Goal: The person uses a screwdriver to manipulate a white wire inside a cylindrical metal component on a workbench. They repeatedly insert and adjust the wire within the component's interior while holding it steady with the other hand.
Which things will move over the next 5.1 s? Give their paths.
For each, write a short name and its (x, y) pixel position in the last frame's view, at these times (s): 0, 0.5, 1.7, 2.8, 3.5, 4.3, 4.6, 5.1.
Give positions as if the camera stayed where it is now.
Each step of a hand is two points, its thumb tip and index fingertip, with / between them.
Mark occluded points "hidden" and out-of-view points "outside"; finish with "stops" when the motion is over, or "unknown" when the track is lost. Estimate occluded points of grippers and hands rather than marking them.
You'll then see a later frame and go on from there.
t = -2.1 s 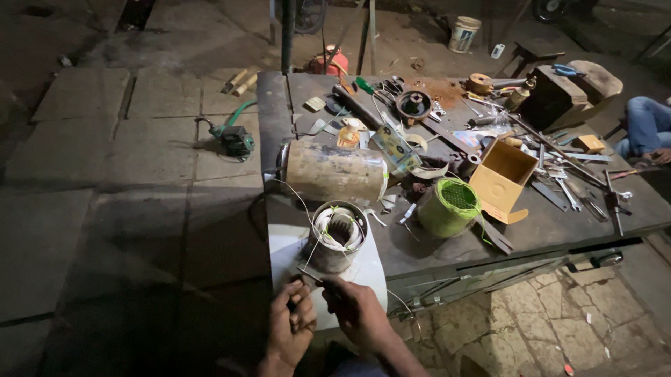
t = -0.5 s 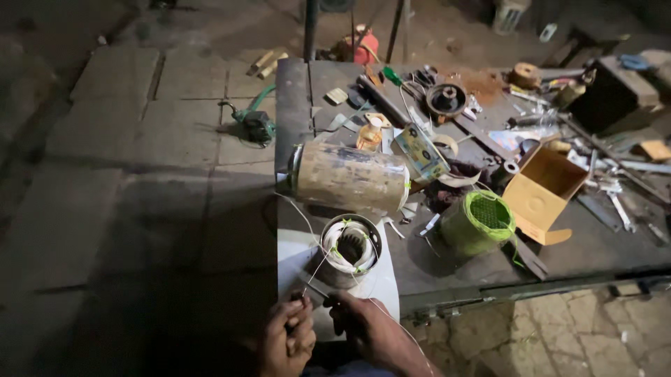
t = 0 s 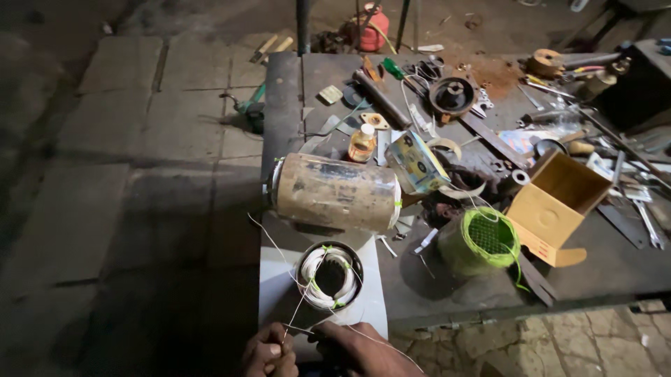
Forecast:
metal motor stator with white windings: (329, 278) (329, 278) (334, 278) (340, 279) (344, 307) stops
small knife with dark handle: (307, 332) (305, 335) (408, 300) (412, 286) outside outside outside outside
white lead wire: (274, 244) (274, 244) (274, 244) (274, 244) outside outside outside outside
left hand: (276, 350)/(281, 349) (265, 362)/(276, 356) (288, 272)/(295, 252) (289, 314)/(283, 293) outside outside outside outside
right hand: (345, 366)/(321, 325) (333, 357)/(314, 326) (408, 314)/(390, 306) (416, 303)/(407, 288) outside outside outside outside

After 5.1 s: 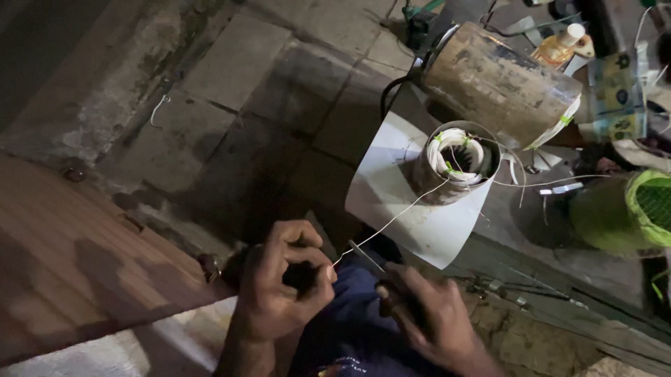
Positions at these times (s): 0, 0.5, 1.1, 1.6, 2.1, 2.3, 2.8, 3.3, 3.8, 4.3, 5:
small knife with dark handle: (380, 269) (364, 285) (359, 287) (389, 273) (391, 263) (393, 262) (368, 279) (368, 269) (371, 266) (377, 269) (380, 264)
white lead wire: (391, 222) (392, 222) (392, 222) (391, 213) (399, 221) (394, 222) (396, 233) (394, 222) (394, 217) (399, 215) (407, 223)
left hand: (333, 271)/(315, 238) (342, 278)/(324, 260) (343, 275)/(327, 263) (335, 260)/(330, 252) (333, 284)/(328, 279) (333, 280)/(333, 276) (338, 302)/(341, 299) (343, 299)/(342, 298) (344, 297)/(347, 292) (357, 295)/(358, 286) (360, 299)/(366, 292)
right hand: (386, 295)/(387, 270) (384, 326)/(377, 281) (388, 325)/(386, 280) (391, 294)/(393, 272) (393, 283)/(398, 263) (397, 287)/(404, 258) (382, 297)/(375, 269) (382, 297)/(386, 263) (388, 294)/(391, 260) (391, 298)/(387, 260) (389, 293)/(385, 260)

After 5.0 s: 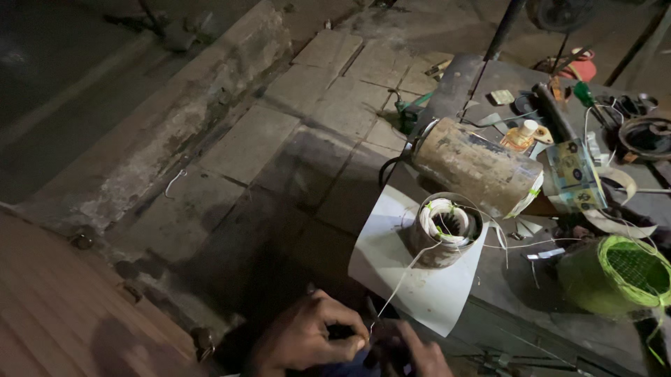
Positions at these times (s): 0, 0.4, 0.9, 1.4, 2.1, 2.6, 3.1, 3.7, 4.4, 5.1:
small knife with dark handle: (379, 326) (380, 331) (373, 330) (366, 335) (367, 345) (364, 347) (362, 345) (359, 352) (370, 341) (357, 347)
white lead wire: (402, 279) (403, 278) (395, 267) (390, 266) (397, 275) stops
left hand: (360, 349)/(366, 345) (366, 346)/(370, 337) (357, 338)/(358, 328) (355, 343)/(356, 337) (353, 343)/(352, 342) (348, 340)/(348, 339) (345, 336)/(343, 335) (344, 338)/(341, 335) (342, 341)/(336, 337) (336, 338)/(328, 337)
right hand: (388, 357)/(384, 321) (382, 357)/(385, 321) (383, 364)/(382, 326) (384, 365)/(382, 329) (382, 363)/(379, 336) (385, 366)/(375, 339) (386, 369)/(378, 343) (393, 365)/(382, 342) outside/(385, 335) outside/(372, 345)

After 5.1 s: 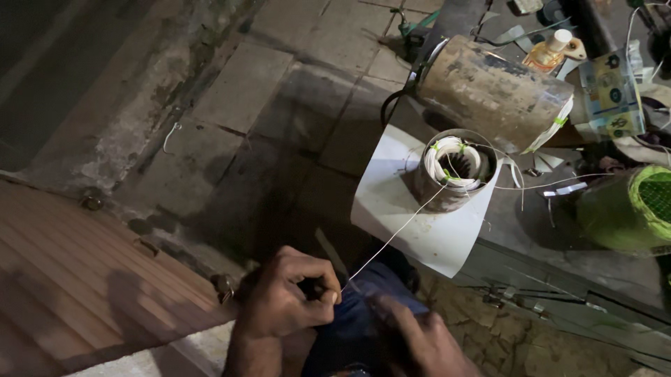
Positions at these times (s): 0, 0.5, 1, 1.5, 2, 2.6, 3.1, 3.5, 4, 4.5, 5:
small knife with dark handle: (365, 299) (360, 299) (363, 297) (357, 303) (391, 296) (382, 312) (415, 273) (428, 286) (400, 306) (424, 276) (424, 288)
white lead wire: (397, 231) (396, 231) (395, 232) (391, 233) (400, 234) (403, 234) (401, 233) (411, 233) (410, 234) (417, 239) (433, 241)
left hand: (337, 299)/(328, 299) (338, 302)/(325, 301) (339, 301)/(326, 303) (336, 301)/(325, 299) (346, 320)/(323, 314) (352, 322)/(333, 315) (344, 306)/(340, 294) (353, 294)/(363, 311) (354, 299)/(363, 318) (374, 317)/(374, 332) (375, 304)/(382, 316)
right hand: (394, 343)/(379, 297) (391, 338)/(374, 292) (387, 354)/(380, 298) (387, 347)/(375, 298) (410, 328)/(410, 294) (412, 346)/(395, 302) (432, 307)/(436, 271) (437, 312)/(455, 295) (414, 326)/(417, 312) (429, 298)/(431, 271) (409, 288)/(409, 276)

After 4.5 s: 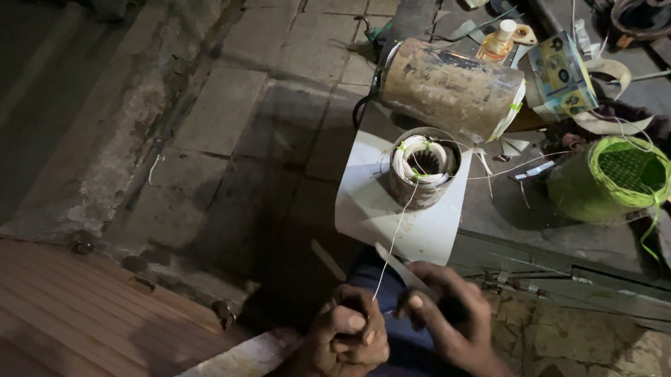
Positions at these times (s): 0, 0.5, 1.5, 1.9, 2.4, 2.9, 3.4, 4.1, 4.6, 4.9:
small knife with dark handle: (408, 276) (408, 288) (419, 286) (409, 284) (424, 274) (425, 276) (419, 284) (380, 318) (361, 317) (360, 323)
white lead wire: (393, 241) (411, 241) (424, 238) (418, 237) (400, 247) (401, 245) (398, 243) (390, 246) stops
left hand: (360, 323)/(360, 338) (361, 310)/(370, 321) (370, 292)/(361, 283) (367, 292)/(364, 303) (362, 288)/(363, 271) (368, 284)/(370, 271) (358, 300)/(354, 301) (355, 329)/(340, 326) (353, 324)/(338, 325) (352, 324)/(340, 328)
right hand: (415, 297)/(415, 271) (395, 289)/(393, 278) (401, 280)/(400, 269) (395, 283)/(395, 266) (411, 279)/(407, 266) (406, 272)/(404, 265) (416, 297)/(429, 270) (409, 352)/(400, 315) (384, 358)/(371, 311) (375, 357)/(369, 319)

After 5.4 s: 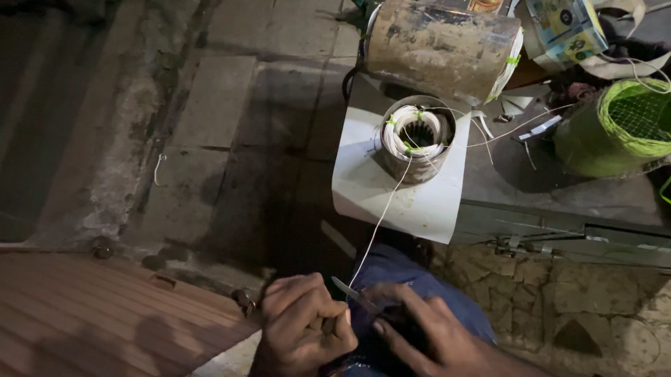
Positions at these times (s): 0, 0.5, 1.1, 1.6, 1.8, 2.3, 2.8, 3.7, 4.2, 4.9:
metal motor stator with white windings: (416, 138) (416, 138) (416, 138) (416, 138) (416, 138) (416, 138) (416, 138) (414, 141) (434, 128) (445, 109)
small knife with dark handle: (367, 304) (380, 299) (360, 300) (364, 306) (370, 314) (492, 262) (485, 233) (455, 200) (472, 168) (532, 209)
white lead wire: (379, 223) (373, 224) (377, 221) (380, 223) (371, 223) (371, 179) (370, 180) (544, 140) stops
left hand: (351, 308)/(334, 311) (321, 297)/(310, 302) (333, 301)/(325, 300) (334, 304)/(326, 305) (321, 300)/(312, 300) (261, 276)/(259, 285) (327, 188)/(327, 196) (383, 169)/(385, 134) (402, 189)/(388, 156) (436, 133)/(442, 118)
right hand: (386, 339)/(375, 303) (386, 319)/(391, 294) (382, 328)/(377, 296) (384, 327)/(380, 303) (384, 336)/(389, 316) (491, 273)/(500, 250) (487, 246)/(496, 226) (444, 213)/(441, 210) (491, 157)/(480, 142) (525, 219)/(514, 209)

